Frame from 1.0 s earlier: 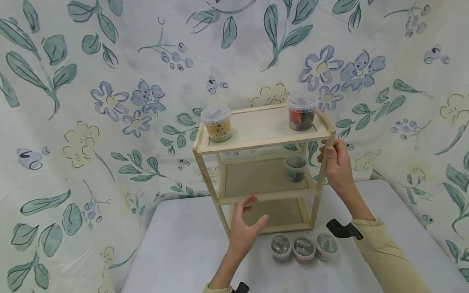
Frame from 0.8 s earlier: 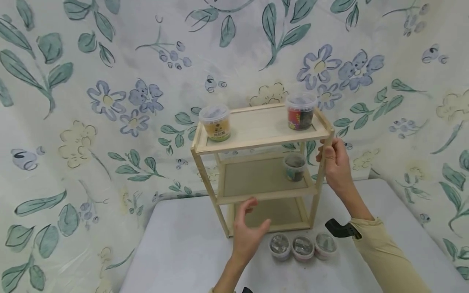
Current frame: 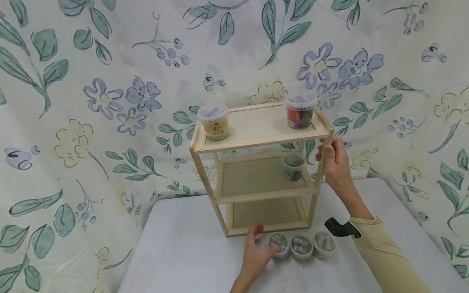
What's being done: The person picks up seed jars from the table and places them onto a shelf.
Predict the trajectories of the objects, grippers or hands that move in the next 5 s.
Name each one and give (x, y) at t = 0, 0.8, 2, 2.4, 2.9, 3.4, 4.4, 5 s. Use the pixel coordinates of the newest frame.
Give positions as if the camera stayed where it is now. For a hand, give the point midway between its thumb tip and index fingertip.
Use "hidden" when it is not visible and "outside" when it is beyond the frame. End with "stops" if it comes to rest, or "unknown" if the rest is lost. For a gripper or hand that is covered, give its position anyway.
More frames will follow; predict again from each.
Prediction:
small seed jar with purple label: (278, 246) (278, 244) (276, 247) (277, 248) (277, 247) (278, 247) (262, 214) (238, 184)
left hand: (257, 232) (271, 238) (270, 241) (270, 242) (269, 242) (270, 241) (258, 208) (233, 177)

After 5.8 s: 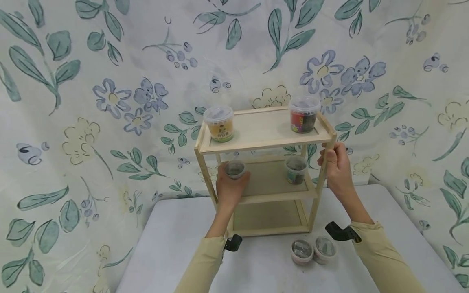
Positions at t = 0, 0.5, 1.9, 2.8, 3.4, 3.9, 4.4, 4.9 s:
left hand: (227, 166) (227, 167) (225, 172) (237, 200) (256, 222) (284, 238) (291, 243) (291, 243)

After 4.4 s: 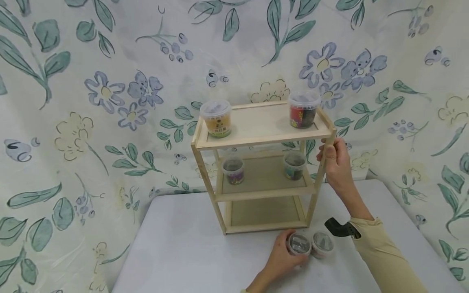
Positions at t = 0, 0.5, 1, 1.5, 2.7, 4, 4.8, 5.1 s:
small seed jar with red label: (298, 245) (298, 245) (298, 245) (298, 245) (287, 228) (289, 201) stops
left hand: (289, 241) (288, 241) (288, 241) (288, 241) (275, 223) (278, 196) stops

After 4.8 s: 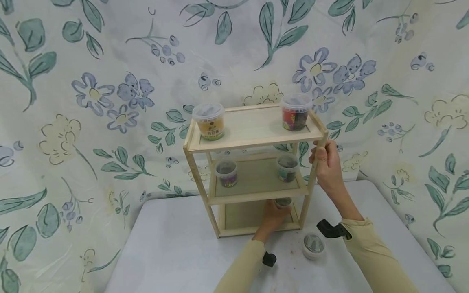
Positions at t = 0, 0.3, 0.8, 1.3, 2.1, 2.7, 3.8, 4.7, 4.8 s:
left hand: (271, 197) (272, 197) (268, 200) (264, 205) (269, 220) (281, 228) (299, 238) (301, 242) (301, 242)

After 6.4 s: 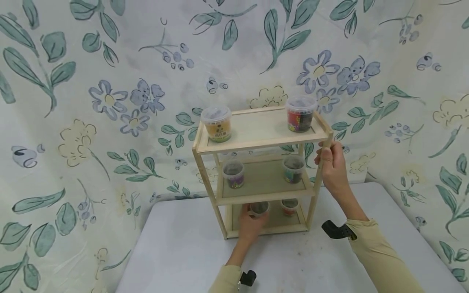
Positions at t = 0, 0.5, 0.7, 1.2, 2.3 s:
small seed jar with clear lid: (258, 209) (241, 207) (238, 208) (239, 208) (239, 212)
left hand: (249, 205) (232, 203) (229, 203) (227, 204) (228, 212)

